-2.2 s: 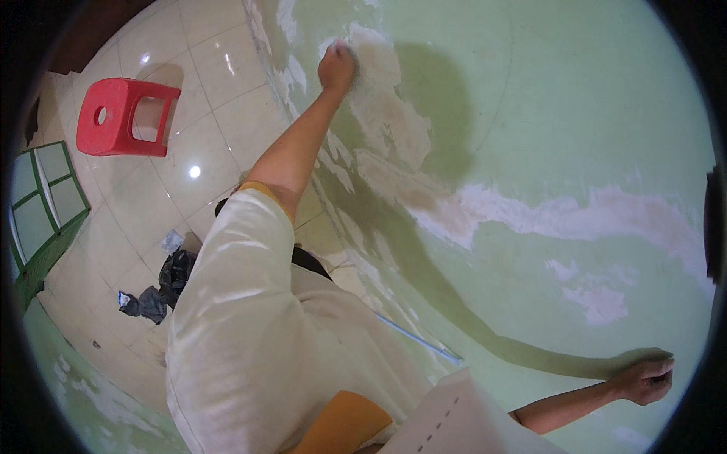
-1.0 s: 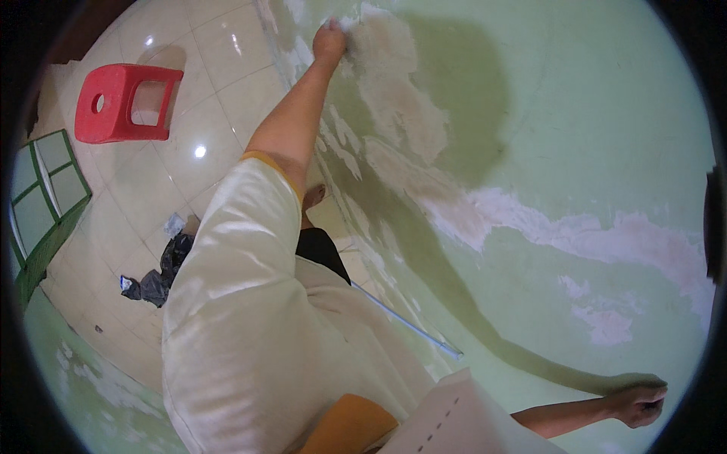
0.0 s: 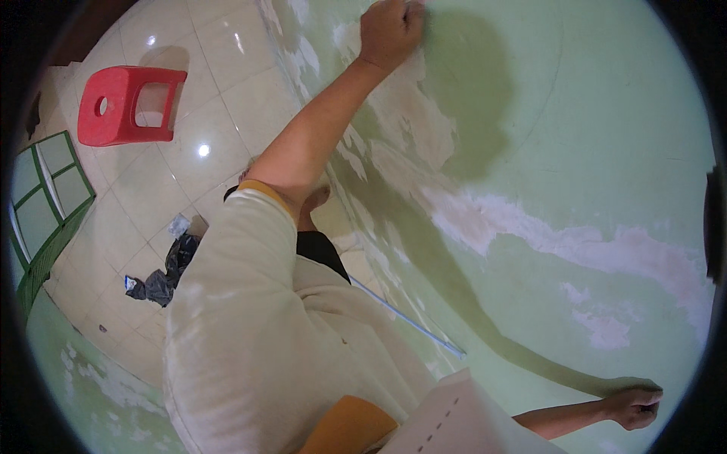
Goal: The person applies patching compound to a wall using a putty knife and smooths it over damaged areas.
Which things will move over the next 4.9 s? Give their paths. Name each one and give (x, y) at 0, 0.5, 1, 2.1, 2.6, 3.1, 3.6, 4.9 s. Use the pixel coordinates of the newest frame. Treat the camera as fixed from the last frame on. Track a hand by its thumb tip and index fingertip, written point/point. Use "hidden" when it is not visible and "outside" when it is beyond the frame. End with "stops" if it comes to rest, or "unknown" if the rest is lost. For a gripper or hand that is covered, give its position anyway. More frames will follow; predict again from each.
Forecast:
folded gray-white piece of sandpaper: (413, 7) (400, 11) (387, 15) (358, 48) (364, 53) (442, 117) (467, 153) (411, 104)
left hand: (412, 5)/outside (396, 4)/(390, 1) (393, 13)/(385, 17) (367, 49)/(366, 52) (374, 58)/(370, 62) (447, 124)/(441, 118) (477, 172)/(468, 167) (418, 110)/(412, 112)
right hand: (660, 391)/(655, 394) (658, 393)/(654, 395) (660, 389)/(654, 393) (663, 386)/(659, 389) (663, 385)/(658, 388) (664, 383)/(659, 387) (638, 419)/(642, 412) (593, 398)/(587, 396)

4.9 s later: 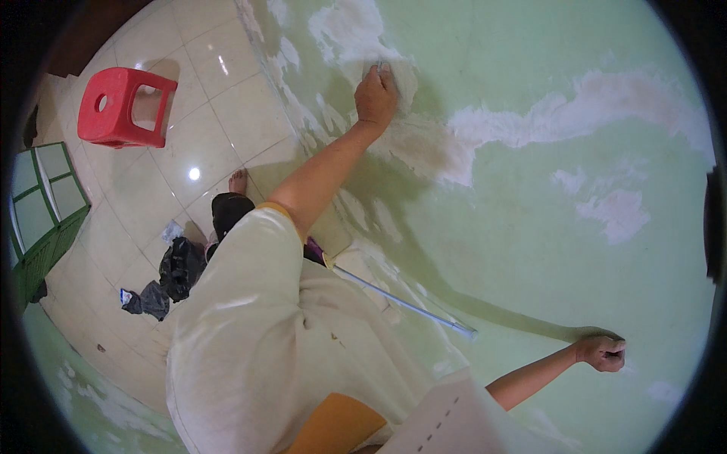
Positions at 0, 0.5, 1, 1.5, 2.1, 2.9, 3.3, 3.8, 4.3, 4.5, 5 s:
folded gray-white piece of sandpaper: (383, 69) (380, 71) (381, 70) (403, 64) (430, 77) (422, 70) (345, 73) (336, 78) (337, 91) (321, 110) (307, 116)
left hand: (389, 73)/(385, 77) (385, 73)/(381, 75) (388, 72)/(383, 70) (404, 65)/(397, 71) (433, 78)/(424, 80) (430, 86)/(423, 83) (346, 70)/(346, 78) (342, 74)/(344, 80) (344, 90)/(344, 99) (324, 105)/(325, 113) (309, 111)/(311, 118)

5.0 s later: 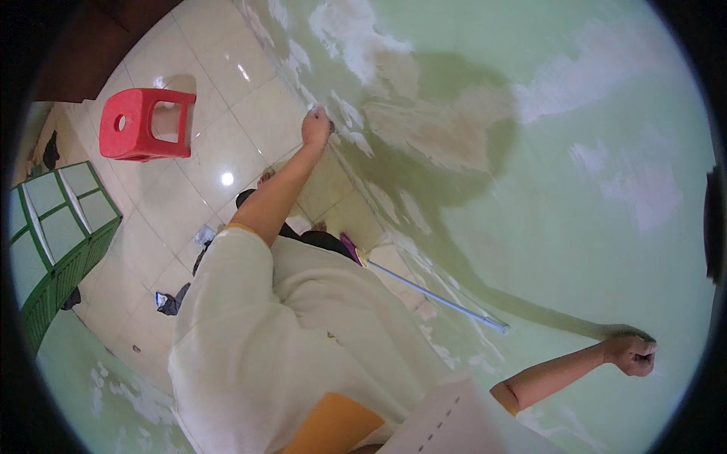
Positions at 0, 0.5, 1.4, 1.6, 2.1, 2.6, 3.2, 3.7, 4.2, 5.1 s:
folded gray-white piece of sandpaper: (319, 112) (241, 149) (200, 213) (231, 190) (349, 169) (281, 175) (272, 172) (346, 143) (498, 92) (472, 122)
left hand: (320, 107)/(324, 114) (235, 142)/(242, 146) (200, 206)/(201, 211) (234, 182)/(233, 189) (363, 161)/(354, 168) (285, 164)/(287, 172) (272, 160)/(277, 170) (356, 143)/(351, 145) (507, 112)/(492, 103) (479, 128)/(470, 124)
right hand: (655, 344)/(648, 345) (642, 355)/(641, 345) (389, 292)/(394, 289) (399, 263)/(397, 264) (411, 251)/(424, 236) (460, 166)/(477, 132) (467, 153)/(477, 118) (522, 210)/(537, 193) (660, 345)/(659, 344) (662, 338)/(659, 343)

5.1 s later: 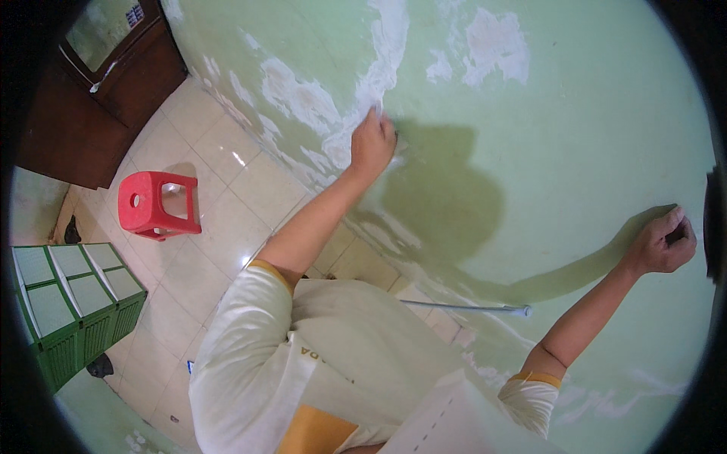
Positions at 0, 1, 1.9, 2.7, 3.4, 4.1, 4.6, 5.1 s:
folded gray-white piece of sandpaper: (381, 116) (385, 118) (386, 129) (394, 77) (377, 107) (413, 154) (403, 158) (368, 161)
left hand: (387, 118)/(381, 119) (390, 121)/(384, 119) (389, 128)/(384, 131) (397, 77)/(391, 81) (382, 108)/(380, 113) (416, 162)/(409, 154) (406, 165)/(399, 161) (371, 161)/(369, 162)

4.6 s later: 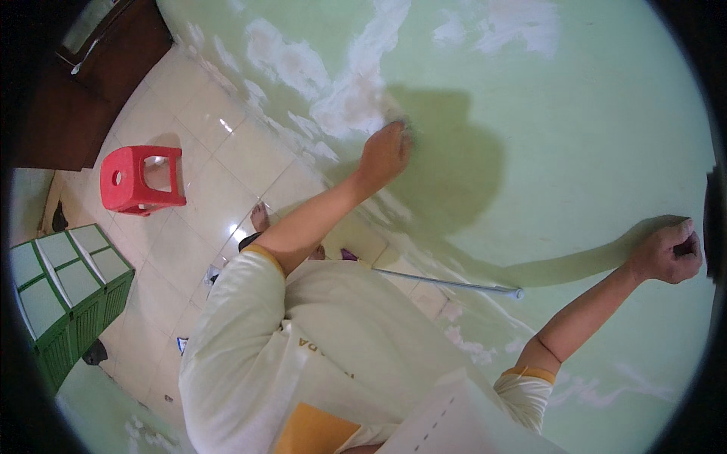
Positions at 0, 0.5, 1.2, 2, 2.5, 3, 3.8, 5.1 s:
folded gray-white piece of sandpaper: (404, 129) (364, 130) (367, 124) (376, 129) (390, 130) (397, 120) (322, 94) (163, 236)
left hand: (408, 137)/(400, 132) (368, 130)/(366, 131) (369, 124)/(364, 125) (381, 132)/(376, 131) (396, 134)/(389, 128) (410, 136)/(404, 131) (312, 93)/(322, 95) (153, 234)/(156, 233)
right hand: (688, 220)/(687, 233) (689, 226)/(687, 236) (698, 228)/(698, 242) (700, 231)/(699, 242) (700, 233)/(702, 248) (698, 233)/(698, 246) (692, 231)/(692, 242) (338, 193)/(341, 189)

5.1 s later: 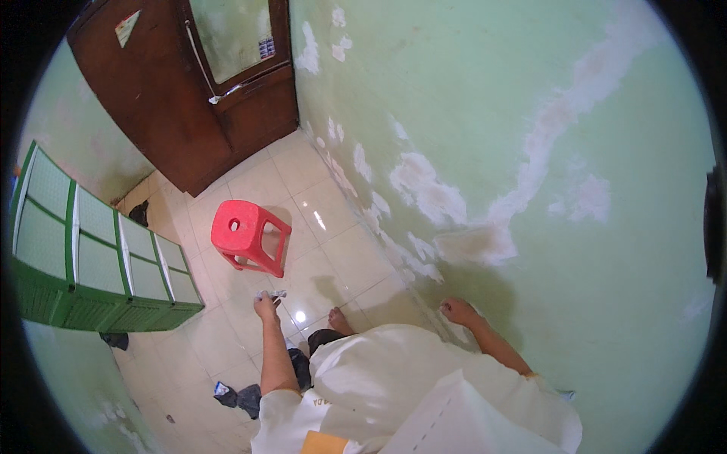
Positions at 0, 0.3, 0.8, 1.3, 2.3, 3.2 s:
folded gray-white piece of sandpaper: (274, 296) (277, 267) (278, 236) (296, 168) (362, 141) (314, 112)
left hand: (266, 290)/(267, 290) (272, 263)/(276, 262) (272, 232)/(276, 233) (292, 163)/(296, 166) (347, 127)/(350, 128) (337, 41)/(349, 28)
right hand: (445, 307)/(446, 305) (443, 297)/(447, 298) (419, 282)/(422, 285) (358, 197)/(358, 205) (368, 140)/(365, 141) (318, 109)/(320, 113)

